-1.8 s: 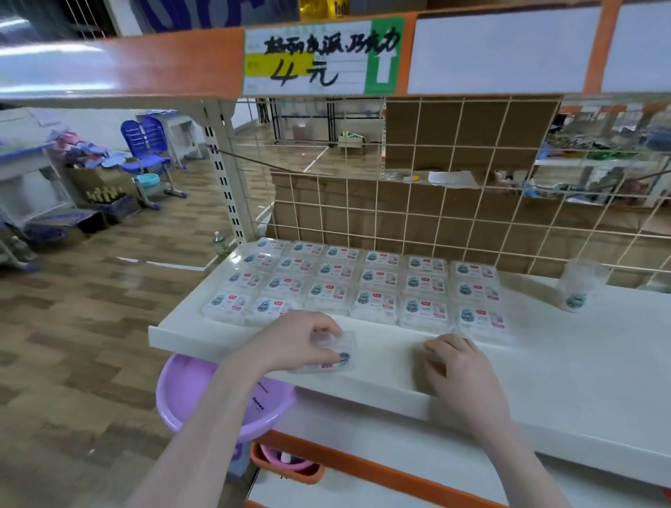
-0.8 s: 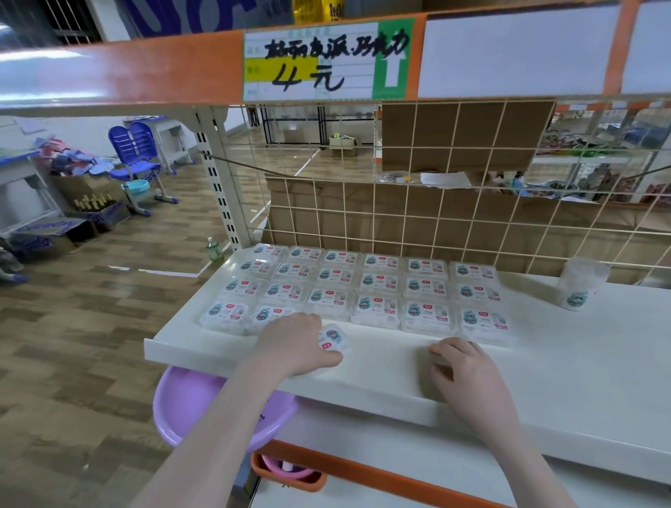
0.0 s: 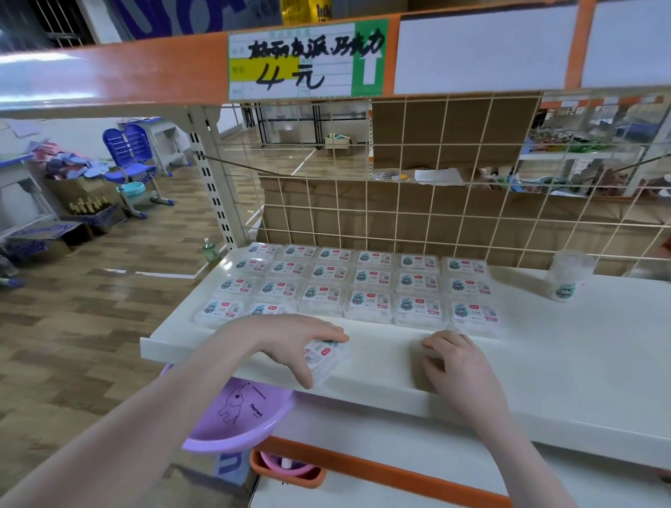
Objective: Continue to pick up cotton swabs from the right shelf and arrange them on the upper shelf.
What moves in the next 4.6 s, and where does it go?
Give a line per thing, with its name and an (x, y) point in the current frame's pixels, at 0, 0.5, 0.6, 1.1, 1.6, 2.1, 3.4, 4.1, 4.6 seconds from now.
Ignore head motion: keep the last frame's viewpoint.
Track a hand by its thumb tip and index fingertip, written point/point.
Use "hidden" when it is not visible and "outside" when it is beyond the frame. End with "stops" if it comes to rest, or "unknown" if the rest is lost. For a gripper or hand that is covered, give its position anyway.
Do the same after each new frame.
clear rectangular cotton swab box: (325, 356) (316, 339) (320, 337) (320, 338) (323, 324) (313, 321) hidden hidden hidden
left hand: (311, 382)/(349, 334) (344, 342)/(301, 326) (346, 335)/(299, 323) (334, 346)/(305, 320) (340, 325)/(304, 307) (340, 325)/(308, 305) outside outside outside
right hand: (430, 364)/(426, 351) (432, 363)/(426, 350) (432, 363)/(426, 350) (431, 365)/(426, 355) (432, 366)/(427, 353) (442, 375)/(439, 363) outside outside outside

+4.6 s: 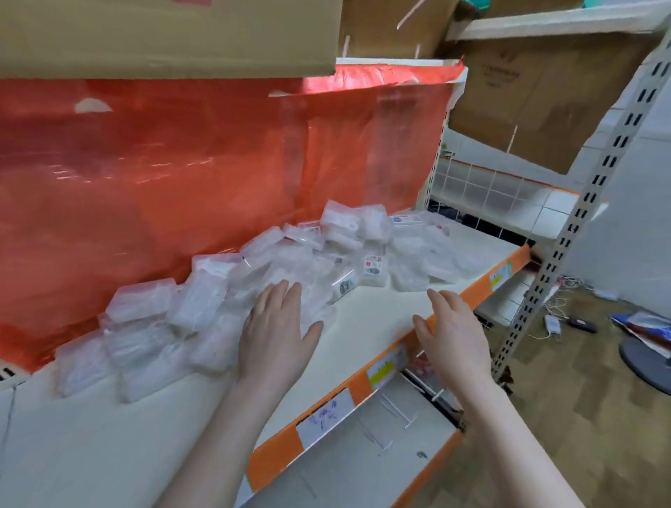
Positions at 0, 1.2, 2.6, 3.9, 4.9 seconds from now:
clear round cotton swab jar: hidden hidden (335, 287) outside outside
clear rectangular cotton swab box: hidden (427, 262) (404, 276) outside outside
left hand: (318, 312)/(296, 274) (376, 272)/(358, 249) (352, 264)/(329, 248) outside outside
right hand: (418, 320)/(431, 298) (428, 273)/(423, 244) (405, 284)/(395, 255) outside outside

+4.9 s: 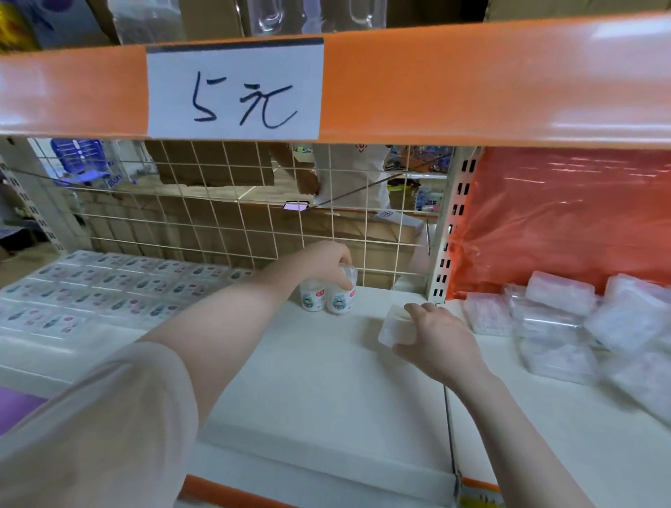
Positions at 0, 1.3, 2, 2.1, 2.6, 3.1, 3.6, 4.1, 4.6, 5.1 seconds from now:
clear rectangular cotton swab box: (398, 329) (392, 344) (197, 369) (156, 373) (110, 349) (98, 351) (82, 329) (115, 355) (105, 350) (72, 362)
left hand: (349, 284)/(348, 264) (346, 285)/(343, 257) (93, 336)/(97, 309) (54, 345)/(60, 318) (24, 331)/(30, 304) (11, 326)/(41, 330) (19, 340)/(43, 327) (14, 339)/(41, 324) stops
right hand: (390, 335)/(404, 307) (384, 351)/(394, 319) (183, 380)/(213, 342) (140, 383)/(176, 339) (99, 358)/(128, 315) (92, 357)/(115, 323) (72, 340)/(94, 303) (105, 375)/(142, 331) (89, 361)/(136, 323) (42, 387)/(99, 329)

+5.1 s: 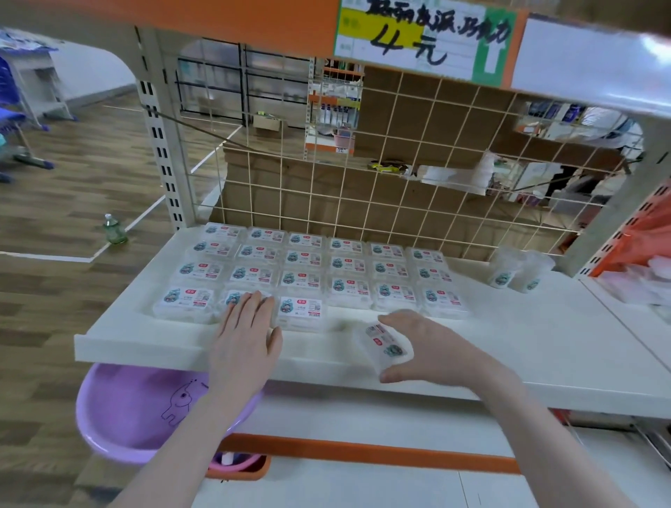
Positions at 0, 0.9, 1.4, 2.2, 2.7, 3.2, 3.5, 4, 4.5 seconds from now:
clear rectangular cotton swab box: (383, 346) (369, 332) (359, 326) (352, 317) (344, 315) stops
left hand: (269, 327)/(265, 309) (271, 328)/(268, 310) (269, 340)/(269, 308) (277, 328)/(269, 296) (344, 330)/(333, 291) (622, 391)/(602, 343) outside outside outside
right hand: (373, 373)/(372, 312) (356, 342)/(380, 326) (351, 339)/(373, 316) (343, 322)/(368, 310) (462, 362)/(480, 350) outside outside outside outside

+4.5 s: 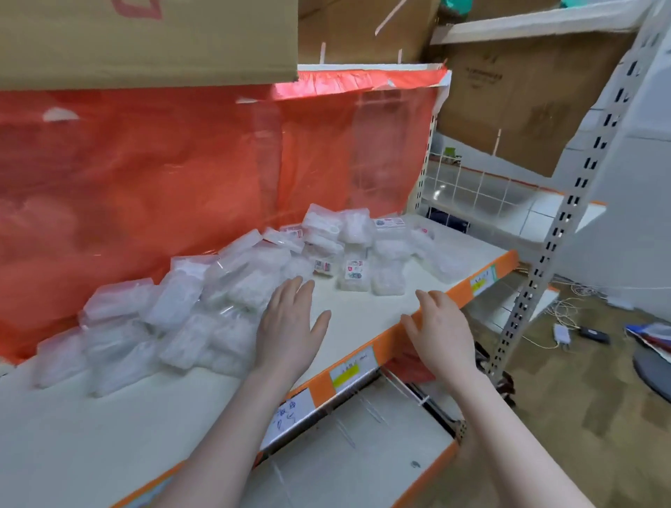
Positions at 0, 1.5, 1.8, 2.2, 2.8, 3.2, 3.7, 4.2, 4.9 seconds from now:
clear rectangular cotton swab box: (354, 272) (358, 279) (356, 281) (347, 287) (255, 366) outside hidden hidden outside
clear rectangular cotton swab box: (448, 266) (444, 252) (441, 253) (429, 246) (333, 304) outside hidden hidden hidden
left hand: (323, 306)/(308, 277) (374, 282)/(349, 274) (363, 290)/(351, 281) (358, 296)/(333, 267) (272, 383)/(234, 340) outside unknown
right hand: (410, 315)/(420, 302) (434, 266)/(445, 261) (437, 268)/(443, 260) (425, 261)/(421, 242) (332, 318)/(324, 290) outside outside unknown

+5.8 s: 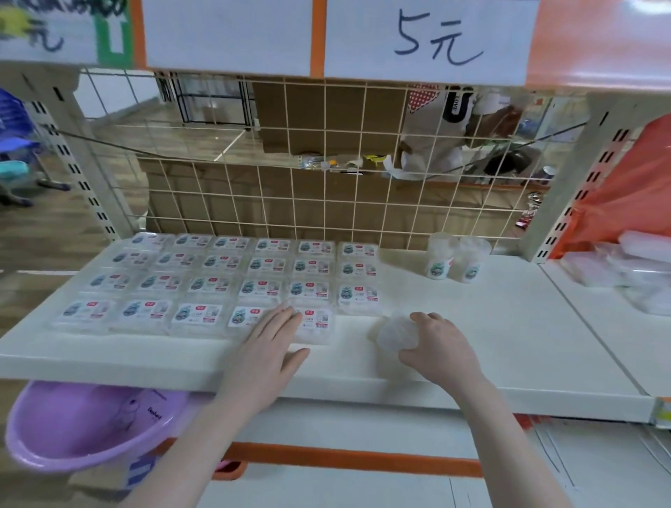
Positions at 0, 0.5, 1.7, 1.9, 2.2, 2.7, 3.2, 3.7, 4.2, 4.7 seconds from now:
clear rectangular cotton swab box: (397, 335) (400, 341) (441, 353) (437, 358) (430, 359) (398, 341) (384, 335) (358, 325) stops
left hand: (309, 344)/(301, 307) (290, 352)/(284, 330) (291, 345)/(288, 308) (290, 344)/(287, 308) (290, 346)/(289, 310) (291, 344)/(288, 308) (290, 348)/(289, 312) (292, 344)/(289, 304) (320, 344)/(314, 302) (554, 372)/(536, 320)
right hand: (406, 348)/(412, 327) (388, 339)/(393, 301) (427, 374)/(446, 345) (423, 384)/(429, 330) (440, 383)/(410, 327) (374, 349)/(413, 328) (381, 349)/(397, 329) (354, 337)/(371, 318) (425, 355)/(446, 333) outside

